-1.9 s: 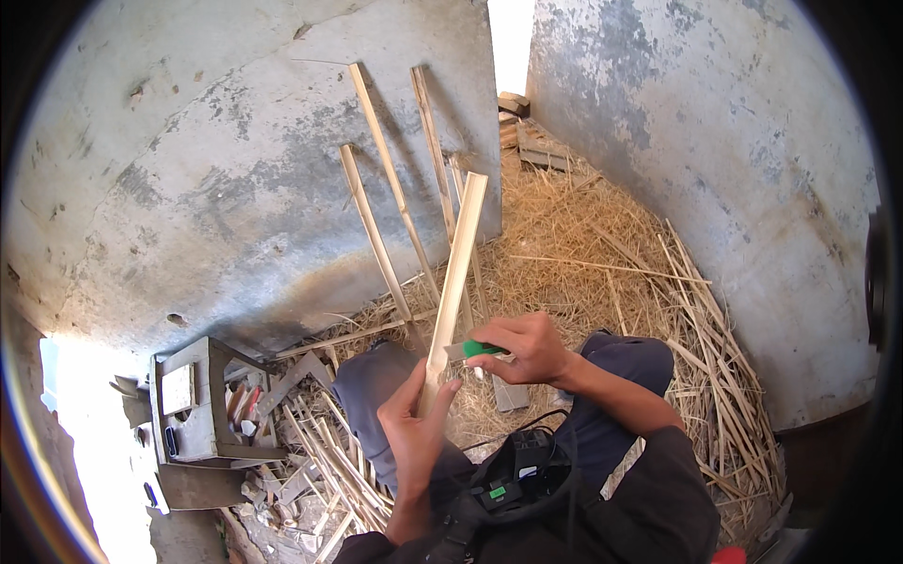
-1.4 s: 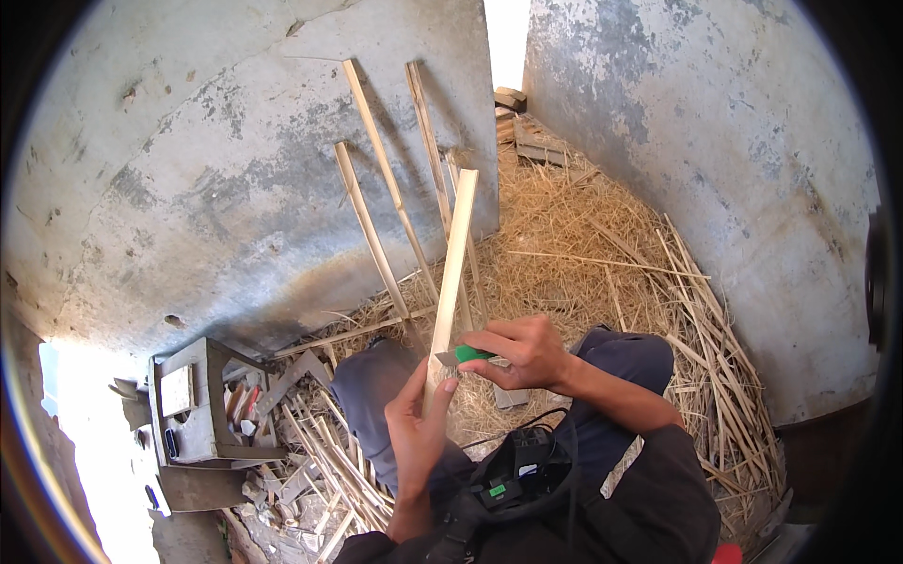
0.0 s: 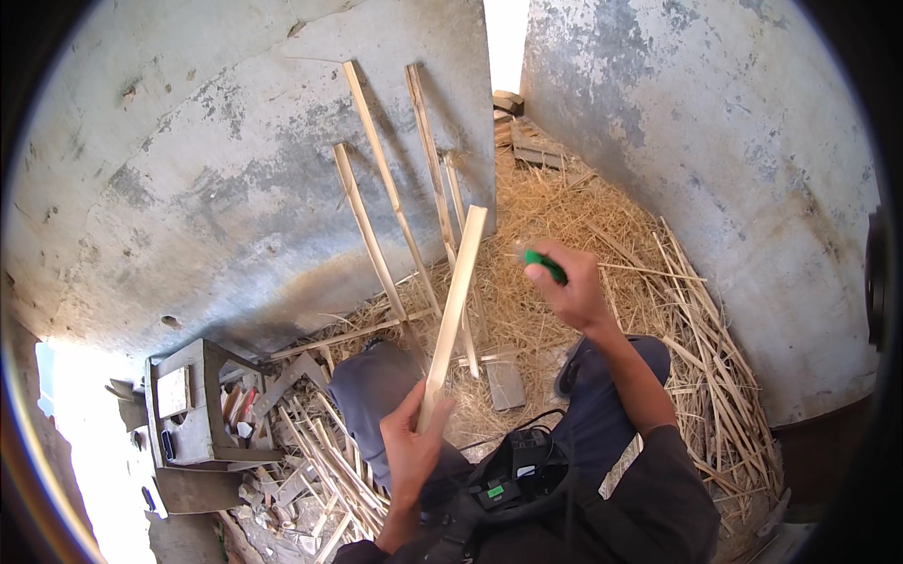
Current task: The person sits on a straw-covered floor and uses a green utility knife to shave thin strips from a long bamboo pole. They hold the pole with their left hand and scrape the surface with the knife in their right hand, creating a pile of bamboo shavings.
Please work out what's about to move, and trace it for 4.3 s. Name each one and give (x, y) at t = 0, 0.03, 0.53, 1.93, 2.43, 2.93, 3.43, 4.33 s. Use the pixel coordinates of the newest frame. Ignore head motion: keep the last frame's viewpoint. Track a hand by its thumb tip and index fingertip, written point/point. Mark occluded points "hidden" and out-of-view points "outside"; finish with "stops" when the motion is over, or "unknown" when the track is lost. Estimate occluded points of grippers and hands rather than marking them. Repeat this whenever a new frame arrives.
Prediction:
pale split bamboo strip: (450, 321) (449, 316) (467, 312) (455, 312) (452, 302) (449, 299) (447, 299) (424, 305)
green utility knife: (545, 265) (535, 277) (510, 304) (495, 315) (490, 330) (476, 348) (474, 344) (505, 305)
left hand: (447, 400)/(432, 376) (447, 398)/(431, 374) (461, 400)/(446, 374) (455, 393)/(432, 370) (449, 388)/(444, 374) (439, 379)/(452, 382) (440, 378)/(444, 379) (433, 382)/(425, 381)
right hand: (525, 271)/(527, 256) (516, 287)/(518, 268) (490, 321)/(498, 296) (479, 328)/(484, 304) (475, 350)/(476, 323) (467, 366)/(460, 334) (466, 359)/(465, 327) (490, 318)/(494, 298)

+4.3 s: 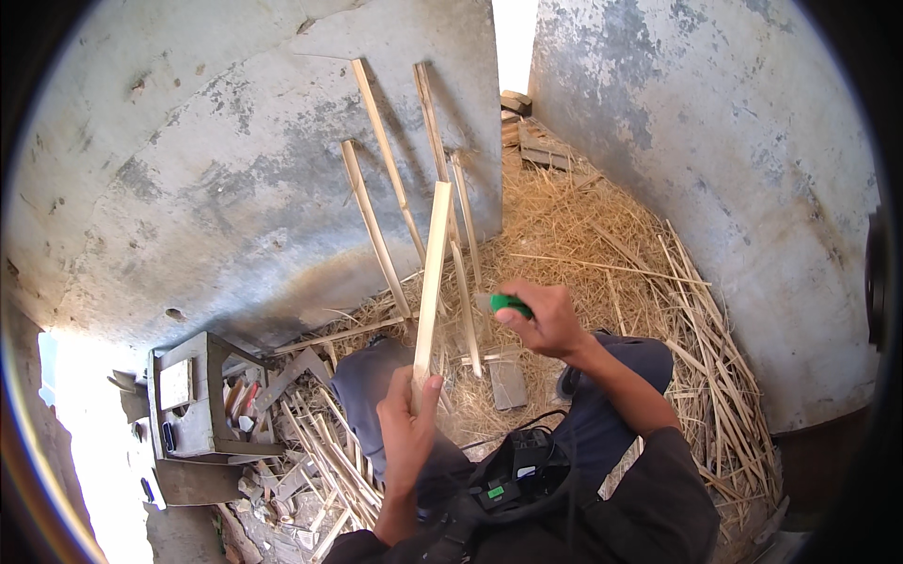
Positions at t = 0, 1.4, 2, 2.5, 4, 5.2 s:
pale split bamboo strip: (429, 302) (449, 300) (461, 318) (459, 343) (445, 299) (467, 342)
green utility knife: (509, 303) (481, 344) (516, 287) (580, 223) (480, 343) (537, 264)
left hand: (436, 378)/(428, 377) (455, 383)/(437, 373) (460, 399)/(446, 394) (452, 415)/(447, 410) (444, 384)/(450, 382) (459, 416)/(462, 414)
right hand: (494, 316)/(498, 295) (472, 357)/(482, 332) (500, 294)/(509, 276) (563, 220)/(566, 218) (471, 360)/(474, 334) (519, 268)/(527, 248)

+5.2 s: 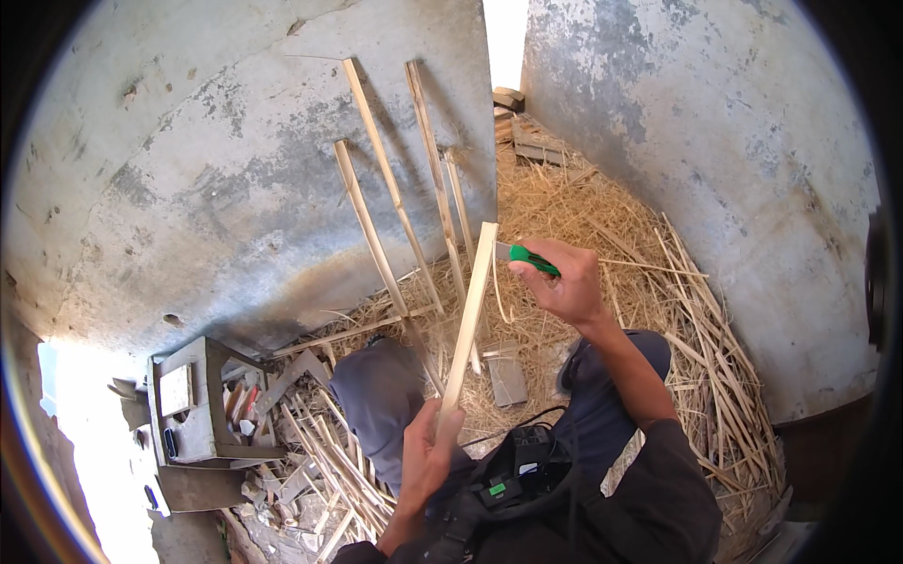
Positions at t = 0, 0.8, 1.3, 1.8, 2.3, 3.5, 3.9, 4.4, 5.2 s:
pale split bamboo strip: (464, 340) (446, 294) (450, 289) (449, 288) (450, 297) (459, 316) (492, 308) (500, 314) (460, 298)
green utility knife: (532, 259) (487, 333) (479, 342) (479, 339) (486, 324) (552, 247) (547, 265) (568, 256) (493, 341)
left hand: (459, 414)/(462, 412) (450, 378)/(439, 371) (454, 374)/(440, 366) (453, 375)/(442, 367) (452, 383)/(444, 377) (459, 395)/(457, 390) (476, 391)/(479, 378) (458, 382)/(490, 392) (431, 366)/(458, 401)
right hand: (514, 264)/(522, 244) (476, 346)/(479, 322) (472, 359)/(471, 335) (470, 356)/(472, 330) (476, 333)/(481, 309) (529, 256)/(524, 241) (512, 277)/(504, 275) (535, 260)/(524, 265) (483, 359)/(485, 329)

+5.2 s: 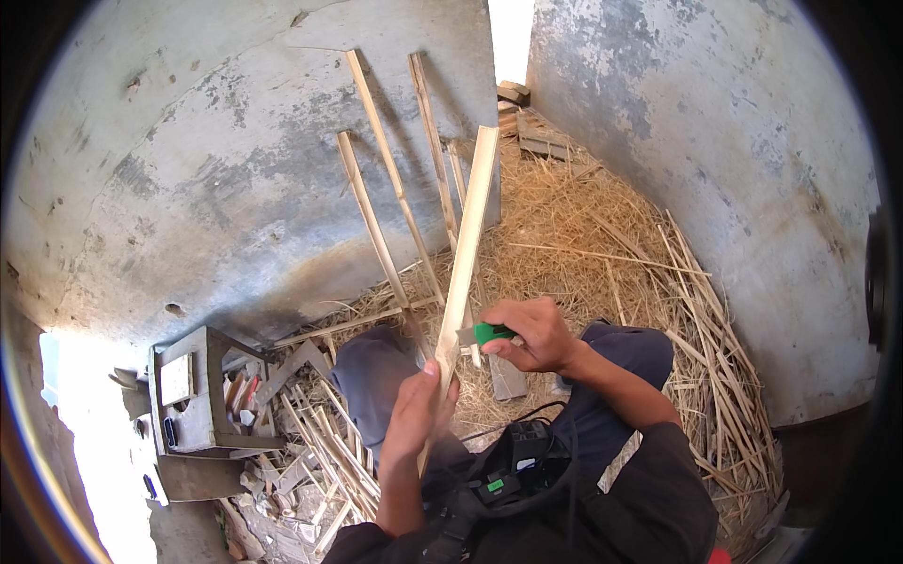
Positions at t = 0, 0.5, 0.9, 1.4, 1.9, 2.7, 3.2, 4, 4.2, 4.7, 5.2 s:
pale split bamboo strip: (459, 289) (454, 279) (453, 282) (449, 295) (483, 314) (464, 290) (461, 300) (478, 324) (502, 340) (459, 304) (461, 287)
green utility knife: (491, 333) (482, 339) (490, 322) (492, 309) (567, 236) (494, 324) (500, 307) (550, 248) (594, 205) (511, 300) (486, 331)
left hand: (429, 357)/(455, 393) (421, 360)/(445, 396) (420, 361)/(444, 398) (419, 371)/(439, 408) (440, 395)/(452, 433) (432, 381)/(449, 404) (430, 387)/(448, 414) (434, 405)/(447, 439) (446, 421)/(455, 438) (425, 388)/(433, 408) (431, 375)/(443, 401)
right hand: (481, 350)/(483, 321) (474, 353)/(474, 322) (478, 339)/(481, 307) (479, 325)/(482, 295) (538, 244)/(544, 231) (480, 338)/(488, 312) (492, 307)/(500, 285) (531, 248)/(539, 230) (573, 202)/(578, 197) (492, 315)/(500, 290) (472, 349)/(479, 324)

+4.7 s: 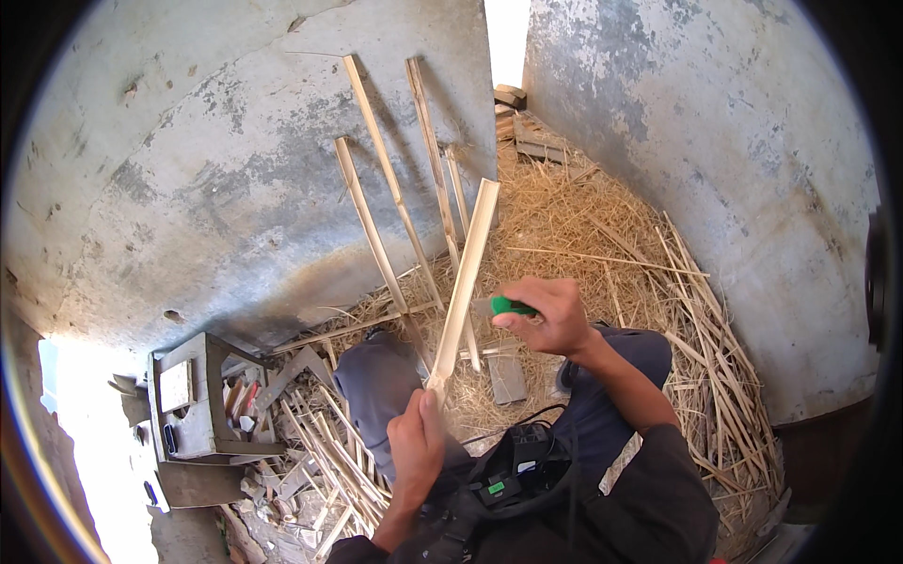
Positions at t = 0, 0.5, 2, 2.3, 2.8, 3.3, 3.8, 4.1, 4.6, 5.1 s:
pale split bamboo strip: (459, 310) (460, 293) (477, 327) (506, 347) (463, 299) (460, 292) (458, 301) (528, 343) (450, 302) (453, 289)
green utility knife: (511, 306) (486, 337) (547, 251) (603, 200) (496, 320) (486, 335) (487, 328) (557, 214) (525, 293) (484, 346)
left hand: (426, 394)/(434, 414) (432, 382)/(444, 407) (443, 411)/(453, 435) (446, 425)/(452, 454) (431, 389)/(447, 413) (428, 379)/(447, 413) (427, 385)/(445, 420) (462, 420)/(463, 453) (425, 389)/(444, 413) (427, 377)/(448, 399)
right hand: (492, 321)/(500, 295) (473, 355)/(479, 330) (520, 260)/(530, 242) (582, 196)/(583, 194) (480, 336)/(489, 310) (474, 351)/(482, 326) (474, 345)/(485, 319) (549, 224)/(551, 218) (507, 306)/(512, 284) (470, 365)/(474, 340)

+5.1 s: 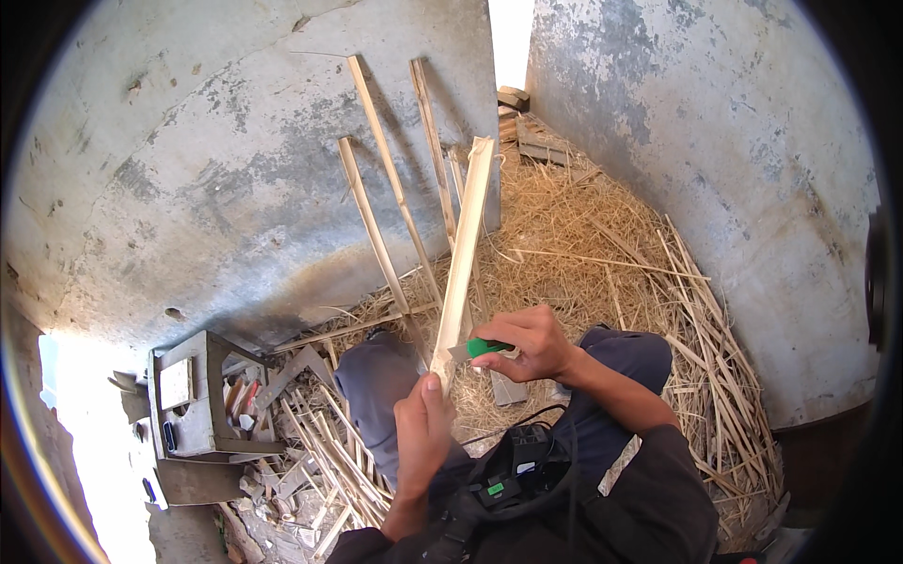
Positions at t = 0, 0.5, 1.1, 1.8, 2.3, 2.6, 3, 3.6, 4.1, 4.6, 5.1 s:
pale split bamboo strip: (456, 289) (451, 294) (445, 309) (476, 305) (472, 307) (476, 317) (481, 318) (482, 323) (453, 326) (455, 304) (458, 300)
green utility knife: (485, 347) (482, 344) (549, 264) (511, 313) (511, 306) (536, 269) (541, 276) (539, 268) (579, 219) (487, 329) (492, 320)
left hand: (428, 377)/(449, 399) (426, 377)/(444, 407) (418, 394)/(435, 426) (436, 394)/(451, 428) (436, 395)/(451, 430) (440, 406)/(453, 434) (443, 405)/(452, 430) (443, 406)/(451, 434) (418, 409)/(432, 436) (424, 390)/(435, 412) (439, 391)/(449, 402)
right hand: (471, 365)/(476, 341) (468, 360)/(474, 336) (530, 268)/(537, 260) (491, 331)/(501, 303) (492, 323)/(504, 293) (514, 278)/(528, 256) (519, 287)/(523, 269) (517, 279)/(527, 258) (568, 213)/(566, 215) (474, 344)/(481, 318) (478, 336)/(488, 311)

